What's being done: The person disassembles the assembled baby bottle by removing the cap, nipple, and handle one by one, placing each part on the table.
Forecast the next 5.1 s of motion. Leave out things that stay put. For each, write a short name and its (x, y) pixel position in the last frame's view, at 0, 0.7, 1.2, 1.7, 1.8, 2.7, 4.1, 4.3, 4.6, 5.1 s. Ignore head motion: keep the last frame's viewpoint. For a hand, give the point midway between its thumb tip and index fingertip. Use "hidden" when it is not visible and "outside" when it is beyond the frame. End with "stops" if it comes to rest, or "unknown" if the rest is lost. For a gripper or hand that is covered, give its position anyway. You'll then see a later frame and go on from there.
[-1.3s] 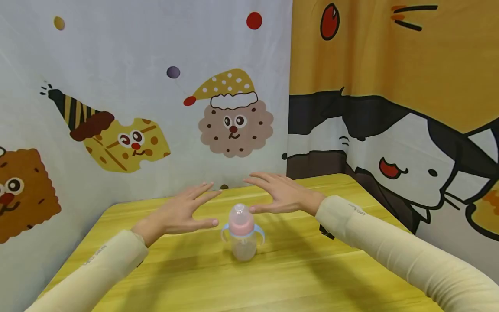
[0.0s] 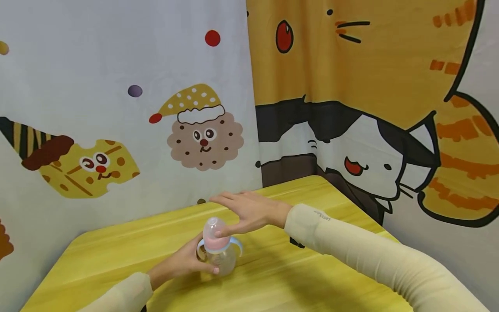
clear baby bottle body: (223, 261) (214, 251) (203, 237) (197, 231) (197, 231) (194, 217) (191, 216) (192, 216) (197, 216) (200, 224)
clear dome bottle cap: (214, 227) (219, 217) (210, 201) (209, 195) (210, 195) (212, 184) (216, 184) (217, 184) (219, 186) (217, 189)
nipple with pink ring and straw: (217, 240) (216, 229) (207, 213) (205, 208) (206, 208) (207, 195) (209, 194) (210, 194) (213, 196) (214, 201)
light blue bottle handle ring: (218, 249) (214, 238) (204, 222) (202, 217) (202, 217) (202, 203) (203, 202) (203, 203) (207, 204) (209, 210)
left hand: (220, 249) (214, 242) (203, 229) (200, 225) (200, 224) (197, 217) (198, 215) (198, 216) (202, 218) (208, 226)
right hand: (213, 217) (215, 212) (214, 191) (223, 172) (225, 173) (232, 180) (213, 183) (213, 185) (214, 188) (216, 195)

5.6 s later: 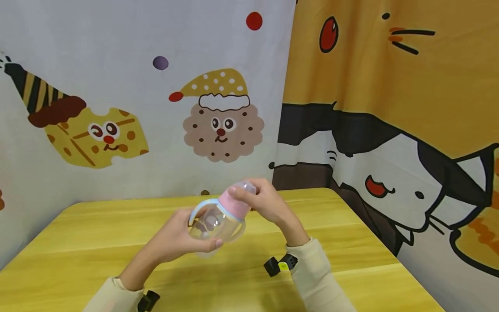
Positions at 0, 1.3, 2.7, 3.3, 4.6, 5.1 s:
clear baby bottle body: (214, 229) (207, 226) (203, 219) stops
clear dome bottle cap: (244, 190) (260, 167) (284, 192) (288, 207) (288, 216) (296, 213)
nipple with pink ring and straw: (235, 202) (228, 198) (222, 190) stops
light blue bottle handle ring: (228, 212) (222, 210) (215, 202) stops
left hand: (223, 232) (216, 224) (211, 216) stops
right hand: (232, 197) (261, 170) (279, 194) (282, 208) (284, 208) (274, 177)

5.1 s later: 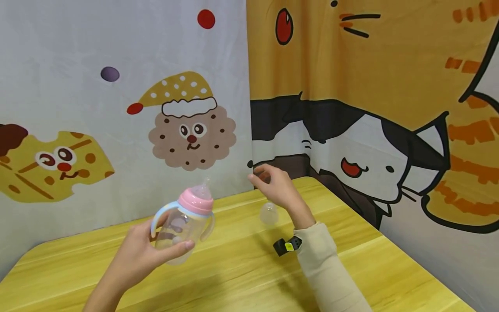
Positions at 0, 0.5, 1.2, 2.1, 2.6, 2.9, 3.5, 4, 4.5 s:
clear baby bottle body: (181, 236) (187, 235) (192, 237) (192, 239) (189, 243) (188, 243) (184, 244) (190, 249) (193, 252)
nipple with pink ring and straw: (196, 199) (205, 203) (214, 208) (215, 211) (214, 212) (212, 211) (209, 210) (215, 211) (219, 216)
light blue bottle handle ring: (192, 213) (199, 215) (201, 220) (203, 225) (203, 226) (201, 226) (198, 226) (205, 228) (207, 232)
left hand: (190, 231) (197, 235) (204, 232) (202, 242) (200, 245) (198, 244) (193, 243) (199, 244) (199, 249)
right hand: (252, 176) (224, 182) (210, 212) (209, 216) (210, 216) (208, 215) (203, 214) (210, 216) (218, 222)

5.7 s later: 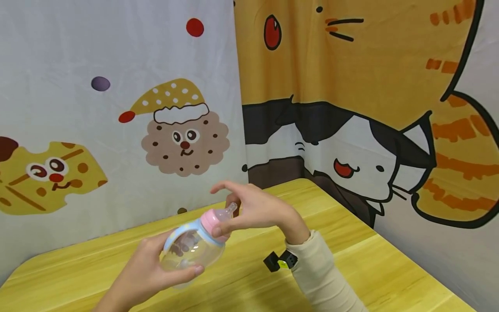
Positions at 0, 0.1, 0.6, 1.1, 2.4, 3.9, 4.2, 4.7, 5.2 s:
clear baby bottle body: (192, 253) (192, 253) (194, 253) (194, 252) (196, 254) (201, 257) stops
nipple with pink ring and straw: (217, 222) (217, 221) (220, 226) (220, 225) (221, 211) (238, 172) (239, 177) (242, 191) (243, 204)
light blue bottle handle ring: (207, 235) (206, 234) (209, 238) (210, 237) (210, 237) (215, 240) stops
left hand: (200, 255) (200, 255) (203, 255) (202, 256) (202, 258) (207, 262) stops
right hand: (213, 213) (214, 214) (219, 220) (216, 222) (220, 215) (240, 168) (240, 173) (241, 186) (240, 203)

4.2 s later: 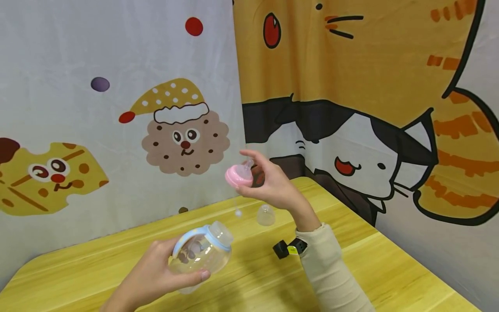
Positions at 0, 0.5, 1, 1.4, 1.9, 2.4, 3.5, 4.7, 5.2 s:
clear baby bottle body: (201, 257) (202, 256) (203, 257) (203, 257) (203, 257) (198, 254) (181, 250) (175, 241) (170, 237)
nipple with pink ring and straw: (239, 176) (243, 190) (244, 203) (245, 210) (243, 211) (233, 206) hidden (220, 220) (220, 220)
light blue bottle handle ring: (215, 240) (216, 240) (217, 241) (217, 241) (217, 241) (214, 239) (200, 234) (190, 224) (184, 218)
left hand: (207, 262) (207, 263) (208, 264) (209, 263) (208, 263) (204, 260) (190, 257) (185, 247) (179, 239)
right hand: (240, 172) (241, 185) (241, 202) (242, 211) (239, 211) (235, 203) (225, 203) (224, 192) (221, 190)

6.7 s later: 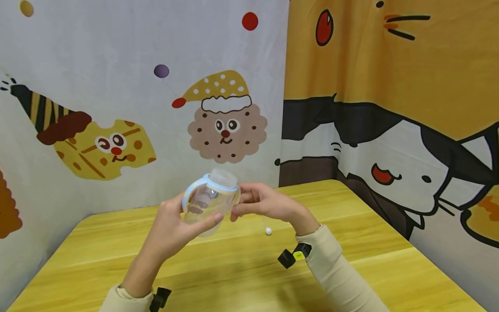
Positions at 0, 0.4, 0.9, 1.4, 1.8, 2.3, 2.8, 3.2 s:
light blue bottle handle ring: (221, 185) (227, 173) (241, 148) (234, 176) (236, 187) (234, 194) (234, 201) (234, 201)
right hand: (230, 206) (238, 198) (249, 179) (248, 196) (249, 204) (249, 212) (249, 217) (251, 218)

